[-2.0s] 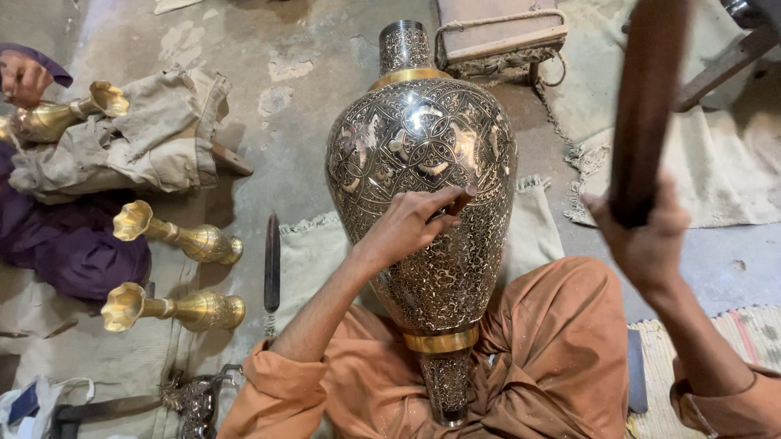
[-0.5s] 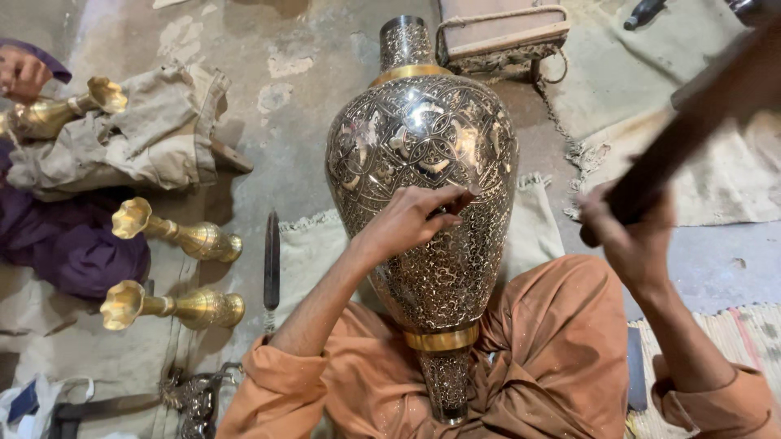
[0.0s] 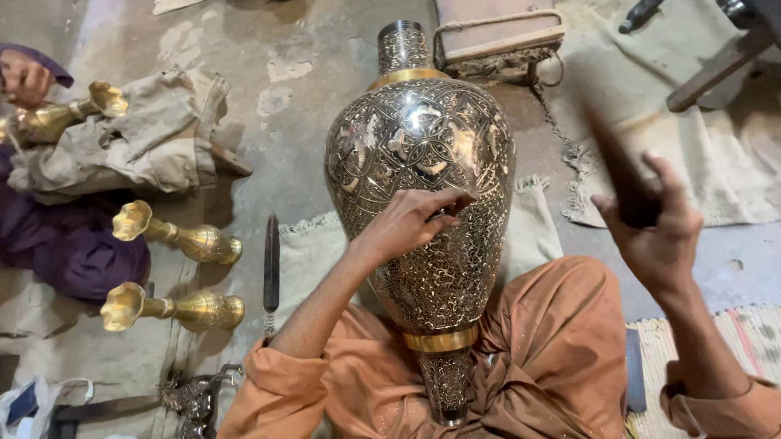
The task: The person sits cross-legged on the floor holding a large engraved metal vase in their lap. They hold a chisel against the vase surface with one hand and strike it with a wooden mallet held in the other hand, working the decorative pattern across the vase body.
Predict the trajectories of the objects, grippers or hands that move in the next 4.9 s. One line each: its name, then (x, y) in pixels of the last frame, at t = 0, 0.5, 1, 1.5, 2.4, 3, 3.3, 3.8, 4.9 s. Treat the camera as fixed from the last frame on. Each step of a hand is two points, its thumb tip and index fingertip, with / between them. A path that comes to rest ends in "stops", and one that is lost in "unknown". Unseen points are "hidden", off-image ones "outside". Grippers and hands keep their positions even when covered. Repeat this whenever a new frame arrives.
long dark wooden mallet stick: (616, 165) (569, 163) (548, 201) (558, 150) (511, 181) (549, 171) (543, 153) (687, 108) (554, 190)
small chisel: (460, 204) (462, 205) (452, 193) (448, 192) (449, 197) (453, 193) stops
left hand: (453, 221)/(472, 192) (454, 223)/(469, 199) (456, 210)/(461, 184) (453, 210)/(451, 182) (457, 209)/(456, 198) (454, 209)/(458, 189) (457, 209)/(460, 189) (456, 212)/(466, 183) (467, 212)/(466, 178)
right hand: (599, 206)/(641, 170) (577, 226)/(602, 180) (606, 235)/(605, 194) (580, 196)/(594, 152) (599, 194)/(573, 161) (560, 200)/(561, 157) (559, 198)/(565, 159) (585, 187)/(625, 144) (586, 240)/(598, 205)

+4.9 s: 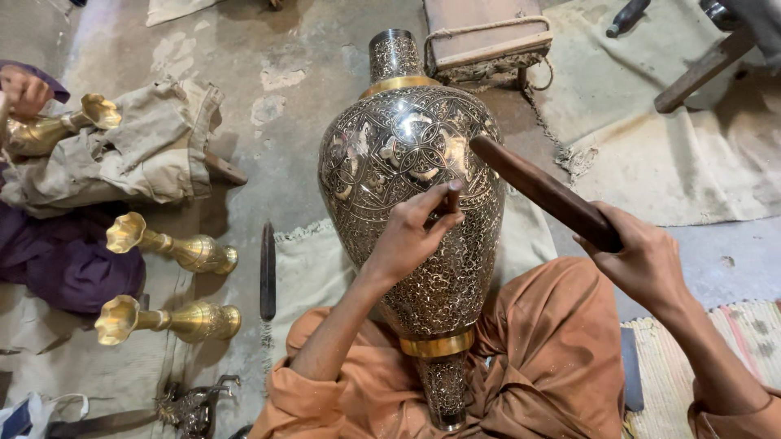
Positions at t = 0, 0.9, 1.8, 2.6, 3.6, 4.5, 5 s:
long dark wooden mallet stick: (547, 193) (524, 193) (562, 127) (518, 157) (574, 86) (494, 174) (517, 178)
small chisel: (450, 198) (464, 199) (434, 205) (437, 205) (439, 203) (435, 205) (438, 197)
left hand: (461, 216)/(459, 182) (459, 214)/(470, 194) (448, 213)/(440, 195) (446, 215)/(445, 197) (442, 213)/(446, 193) (447, 215)/(443, 200) (452, 204)/(446, 189)
right hand: (580, 241)/(591, 206) (584, 224)/(575, 187) (597, 175)/(630, 133) (562, 187)/(576, 124) (560, 175)/(585, 146) (575, 186)/(559, 146) (602, 180)/(577, 151)

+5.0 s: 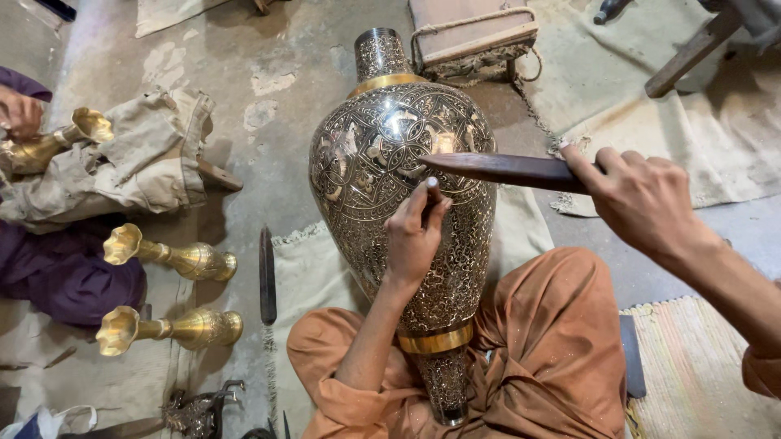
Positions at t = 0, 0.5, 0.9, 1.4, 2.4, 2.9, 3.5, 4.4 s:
long dark wooden mallet stick: (510, 171) (526, 111) (498, 135) (472, 167) (499, 158) (489, 122) (478, 165) (461, 167)
right hand: (595, 168)/(569, 141) (550, 160)/(568, 94) (559, 159)/(552, 103) (565, 167)/(531, 137) (567, 177)/(549, 138) (537, 168)/(542, 104) (561, 165)/(550, 121) (554, 161)/(527, 134)

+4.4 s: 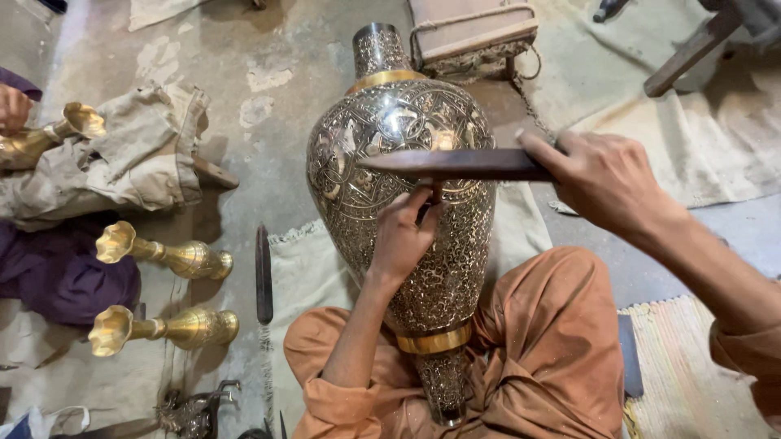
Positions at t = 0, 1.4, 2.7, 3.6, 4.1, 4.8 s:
large engraved metal vase: (405, 213) (405, 213) (415, 199) (415, 203) stops
long dark wooden mallet stick: (461, 165) (569, 288) (562, 351) (562, 351) (562, 351) (575, 331)
small chisel: (434, 195) (291, 240) hidden (329, 237) (294, 321) (303, 260)
left hand: (442, 203)/(444, 187) (304, 228)/(292, 226) (369, 215)/(383, 208) (318, 220)/(343, 214) (311, 301)/(307, 307) (313, 258)/(307, 248)
right hand: (553, 160)/(527, 132) (562, 324)/(590, 296) (534, 138)/(508, 147) (503, 153)/(485, 159) (561, 310)/(564, 283) (574, 332)/(570, 319)

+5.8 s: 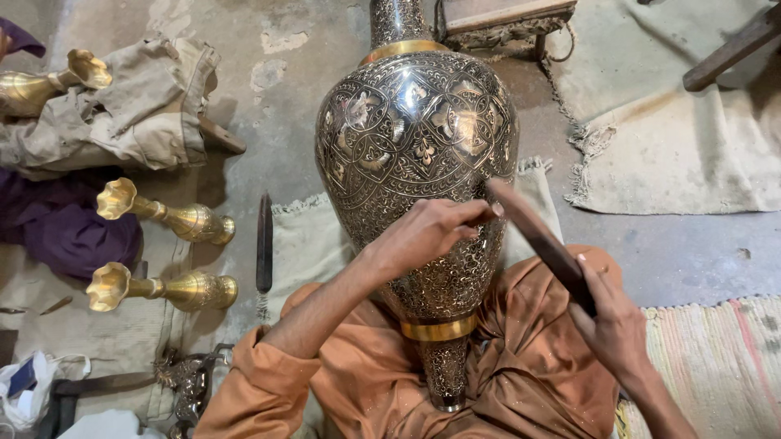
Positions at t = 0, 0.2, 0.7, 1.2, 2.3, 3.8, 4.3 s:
long dark wooden mallet stick: (547, 248) (540, 228) (652, 203) (558, 215) (550, 234) (552, 240) (546, 257)
left hand: (473, 234)/(491, 208) (475, 229)/(489, 203) (472, 230)/(486, 208) (471, 229)/(490, 205) (476, 231)/(508, 211) (474, 224)/(517, 216) (485, 230)/(499, 200)
right hand: (573, 298)/(583, 249) (591, 281)/(596, 232) (599, 261)/(635, 231) (579, 260)/(600, 225) (573, 275)/(612, 232) (568, 277)/(597, 237) (558, 304)/(574, 255)

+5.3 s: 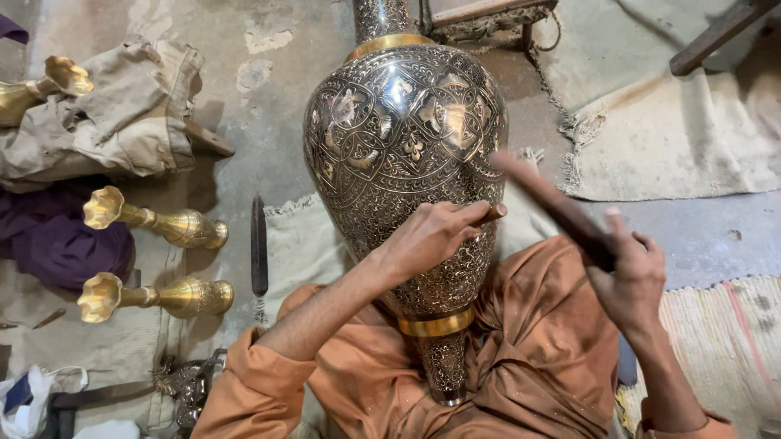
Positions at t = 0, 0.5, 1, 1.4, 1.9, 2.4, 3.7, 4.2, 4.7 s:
long dark wooden mallet stick: (558, 210) (608, 208) (552, 222) (605, 220) (606, 194) (634, 189) (563, 211) (563, 214) (584, 206)
small chisel: (488, 216) (491, 213) (494, 214) (456, 192) (441, 200) (483, 203) (480, 200) (486, 198) (438, 172)
left hand: (479, 230)/(498, 205) (474, 221)/(499, 201) (469, 218)/(504, 203) (466, 207)/(471, 195) (456, 213)/(450, 188) (473, 218)/(494, 194) (469, 215)/(487, 194) (469, 212)/(492, 189) (455, 187)/(461, 169)
right hand: (575, 254)/(600, 208) (571, 251)/(608, 216) (571, 254)/(601, 220) (586, 272)/(604, 245) (596, 287)/(616, 244) (611, 268)/(659, 228) (574, 261)/(600, 213) (575, 242)/(612, 211) (590, 259)/(622, 213)

